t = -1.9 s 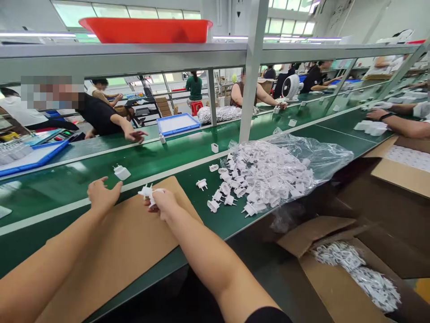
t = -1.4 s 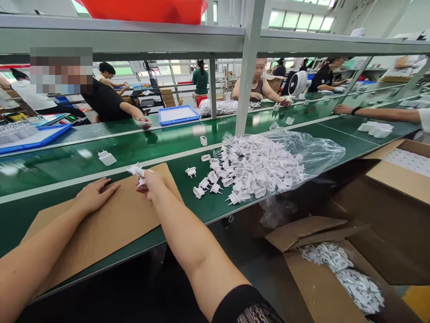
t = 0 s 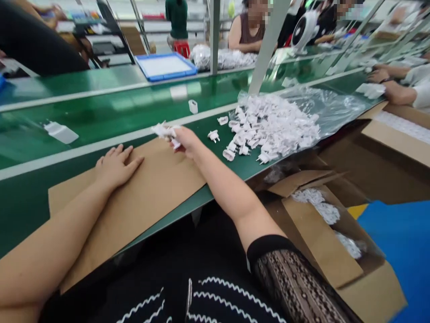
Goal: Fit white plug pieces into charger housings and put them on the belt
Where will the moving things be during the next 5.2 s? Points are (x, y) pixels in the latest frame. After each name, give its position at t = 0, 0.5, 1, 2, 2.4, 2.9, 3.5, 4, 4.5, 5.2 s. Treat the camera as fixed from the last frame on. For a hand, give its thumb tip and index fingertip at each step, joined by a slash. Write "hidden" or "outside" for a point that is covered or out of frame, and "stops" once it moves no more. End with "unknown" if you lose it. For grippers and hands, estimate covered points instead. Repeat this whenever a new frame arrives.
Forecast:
white charger housing: (193, 107) (193, 107) (193, 107) (174, 162) (176, 162) (174, 160) (172, 160) (172, 160) (149, 135) (116, 123)
handful of white plug pieces: (167, 133) (180, 134) (189, 119) (170, 149) (167, 154) (166, 153) (167, 155) (169, 155) (207, 134) (158, 146)
left hand: (141, 157)/(130, 149) (144, 157)/(133, 150) (155, 136)/(148, 124) (167, 162)/(167, 154) (165, 161)/(166, 159) (164, 161)/(166, 160) (165, 161)/(166, 159) (168, 162)/(166, 158) (152, 140)/(150, 140) (128, 129)/(113, 117)
right hand: (166, 134)/(162, 134) (190, 129)/(180, 139) (185, 122)/(186, 117) (169, 152)/(161, 147) (172, 158)/(161, 154) (172, 157)/(166, 156) (172, 157)/(167, 157) (172, 160)/(170, 160) (201, 136)/(199, 122) (153, 152)/(153, 142)

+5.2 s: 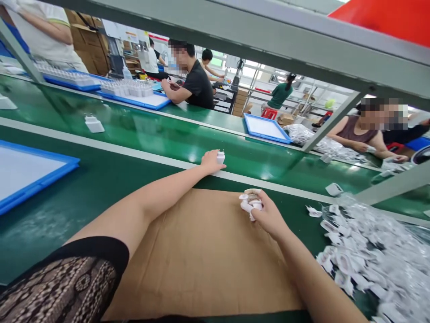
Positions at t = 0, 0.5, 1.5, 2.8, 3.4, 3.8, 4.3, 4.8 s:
white charger housing: (220, 157) (248, 166) (220, 155) (203, 154) stops
white charger housing: (334, 189) (334, 189) (334, 189) (334, 189) (334, 189) (334, 189) (334, 189) (264, 173)
handful of white plug pieces: (250, 205) (262, 205) (258, 205) (260, 203) (256, 210) (257, 224) (259, 208) (268, 202)
left hand: (225, 166)/(220, 151) (244, 167)/(243, 159) (220, 153)/(217, 146) (252, 198)/(247, 197) (251, 199)/(248, 198) (250, 199)/(247, 198) (251, 199)/(249, 197) (257, 175)/(266, 170)
right hand: (244, 209)/(245, 196) (258, 198)/(254, 193) (254, 205)/(252, 197) (262, 208)/(258, 195) (254, 215)/(251, 205) (261, 233)/(251, 225) (256, 211)/(256, 205) (265, 205)/(262, 194)

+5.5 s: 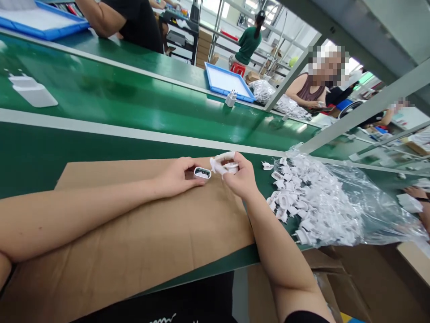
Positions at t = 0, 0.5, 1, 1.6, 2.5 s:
white charger housing: (202, 173) (192, 171) (194, 173) (208, 173) (174, 112)
handful of white plug pieces: (224, 166) (211, 175) (209, 174) (227, 167) (228, 161)
left hand: (208, 183)/(207, 171) (208, 181)/(204, 180) (207, 182)/(205, 179) (209, 178)/(206, 172) (215, 149)/(211, 149)
right hand: (219, 169)/(217, 161) (211, 176)/(202, 167) (211, 179)/(203, 171) (220, 164)/(220, 153) (223, 164)/(225, 155)

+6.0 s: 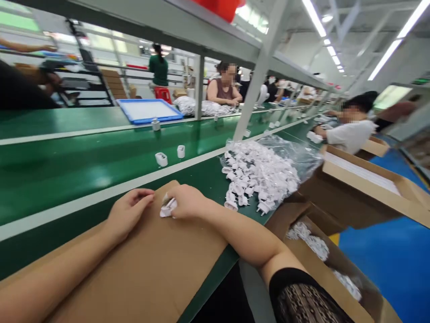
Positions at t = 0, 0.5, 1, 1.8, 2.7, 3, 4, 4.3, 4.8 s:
white charger housing: (161, 160) (148, 166) (142, 217) (128, 223) (133, 229) (136, 227) (105, 180) stops
white charger housing: (181, 152) (181, 152) (181, 152) (181, 152) (181, 152) (181, 152) (70, 193) (105, 251) (107, 243)
handful of white plug pieces: (168, 207) (169, 188) (171, 185) (156, 210) (155, 211) (158, 211) (167, 193) (166, 194) (161, 207)
right hand: (171, 215)/(165, 210) (167, 194)/(164, 184) (163, 193)/(163, 183) (161, 213)/(146, 211) (159, 214)/(152, 212) (154, 213)/(148, 204) (169, 197)/(164, 186) (166, 199)/(159, 187) (152, 216)/(146, 198)

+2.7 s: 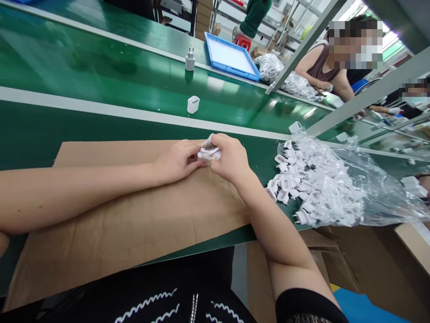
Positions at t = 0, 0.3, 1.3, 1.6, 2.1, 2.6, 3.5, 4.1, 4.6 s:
white charger housing: (202, 155) (202, 155) (22, 17) stops
white charger housing: (193, 105) (193, 105) (162, 96) (194, 157) (188, 151) (173, 150) (212, 144) (183, 89) (169, 79)
handful of white plug pieces: (211, 153) (212, 154) (225, 143) (227, 143) (221, 152) (208, 158) (227, 163) (265, 177) (291, 164)
left hand: (207, 160)/(206, 157) (207, 160)/(207, 152) (169, 107)/(169, 91) (207, 169)/(198, 153) (202, 167)/(203, 158) (206, 165)/(198, 163) (209, 146)/(204, 134) (190, 100)/(171, 78) (195, 93)/(189, 69)
right hand: (213, 157)/(208, 152) (210, 154)/(208, 144) (227, 148)/(226, 136) (227, 148)/(223, 134) (211, 155)/(213, 136) (206, 159)/(197, 152) (222, 162)/(224, 141) (259, 181)/(261, 170) (285, 169)/(284, 157)

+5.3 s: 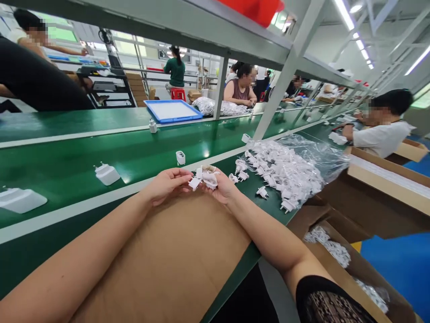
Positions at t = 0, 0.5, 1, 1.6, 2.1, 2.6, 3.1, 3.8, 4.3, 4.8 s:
white charger housing: (181, 158) (181, 158) (181, 158) (153, 168) (168, 203) (170, 228) (153, 240) (160, 239) (166, 242) (153, 195)
handful of white plug pieces: (204, 179) (207, 183) (204, 187) (204, 188) (199, 212) (198, 200) (181, 217) (180, 215) (181, 216) (199, 191)
left hand: (196, 177)/(194, 176) (193, 176)/(188, 175) (196, 180)/(198, 180) (153, 167)/(157, 163) (178, 204)/(167, 197) (181, 227)/(175, 218) (182, 228)/(176, 229) (182, 230)/(171, 224) (183, 232)/(166, 234) (165, 191)/(152, 198)
right hand: (203, 174)/(205, 166) (210, 180)/(208, 174) (200, 191)/(199, 187) (201, 190)/(199, 186) (205, 215)/(197, 214) (201, 204)/(190, 203) (187, 217)/(172, 219) (189, 215)/(178, 223) (189, 219)/(178, 223) (206, 191)/(198, 188)

